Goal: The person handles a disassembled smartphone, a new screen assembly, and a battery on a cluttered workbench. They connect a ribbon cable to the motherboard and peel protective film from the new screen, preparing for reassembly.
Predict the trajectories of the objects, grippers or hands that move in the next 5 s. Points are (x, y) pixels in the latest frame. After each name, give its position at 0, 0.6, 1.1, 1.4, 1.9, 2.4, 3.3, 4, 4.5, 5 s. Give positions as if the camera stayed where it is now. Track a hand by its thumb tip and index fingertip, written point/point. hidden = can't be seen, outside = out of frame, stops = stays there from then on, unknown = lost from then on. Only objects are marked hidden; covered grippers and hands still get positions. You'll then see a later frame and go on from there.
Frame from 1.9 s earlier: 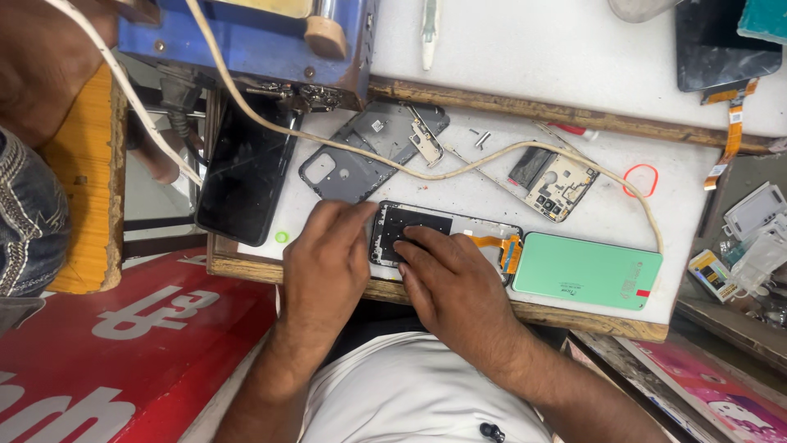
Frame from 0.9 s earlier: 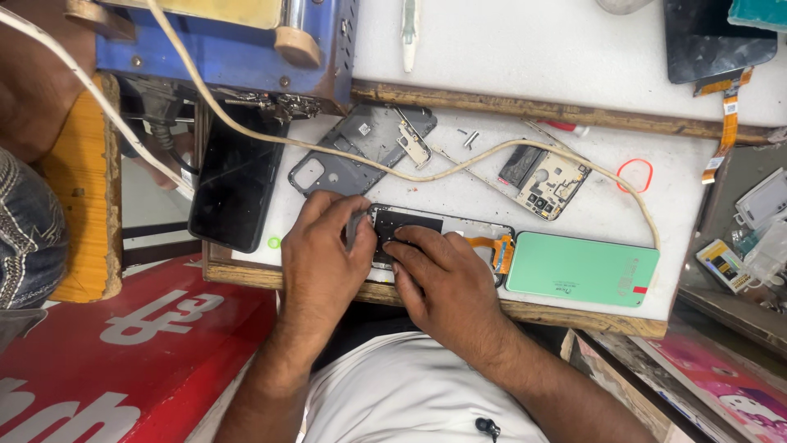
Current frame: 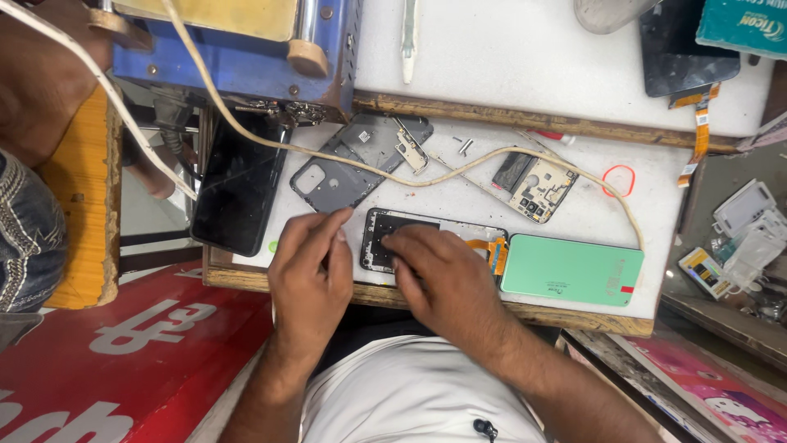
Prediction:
left hand: (342, 231)/(344, 207) (367, 266)/(369, 251) (369, 267)/(372, 251) (369, 267)/(372, 251) (370, 267)/(373, 252) (369, 267)/(372, 251) (370, 264)/(372, 251) (342, 251)/(342, 233) (365, 236)/(360, 224) (366, 232)/(360, 221)
right hand: (397, 267)/(390, 240) (381, 216)/(377, 205) (380, 217)/(380, 205) (380, 218)/(380, 205) (379, 217)/(378, 206) (382, 214)/(378, 203) (390, 215)/(379, 210) (402, 303)/(395, 285) (392, 302)/(383, 265) (387, 302)/(384, 271)

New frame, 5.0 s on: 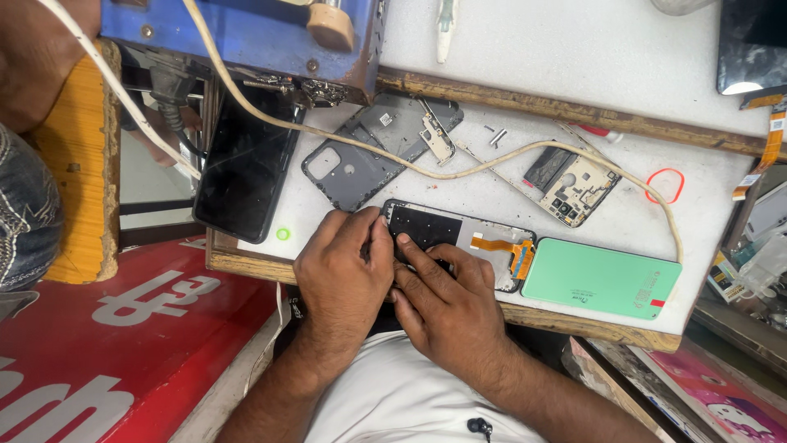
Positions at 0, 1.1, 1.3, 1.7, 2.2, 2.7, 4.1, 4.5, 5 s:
left hand: (380, 222)/(374, 210) (390, 210)/(380, 222) (387, 208)/(376, 221) (361, 225)/(367, 205) (385, 200)/(378, 192) (379, 215)/(377, 199) (376, 204)/(373, 199) stops

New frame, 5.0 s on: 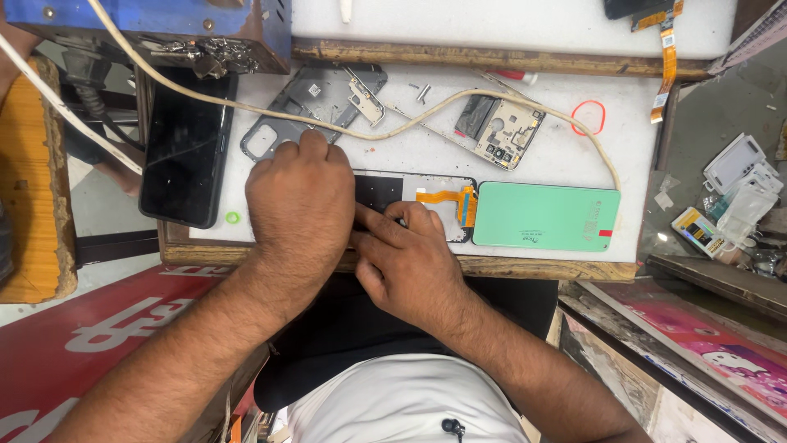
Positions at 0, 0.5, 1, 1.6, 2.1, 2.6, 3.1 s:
left hand: (330, 177)/(323, 173) (291, 167)/(277, 165) (325, 171)/(321, 169) (324, 171)/(320, 169) (305, 192)/(300, 191) (319, 187)/(311, 167) (333, 170)/(333, 158)

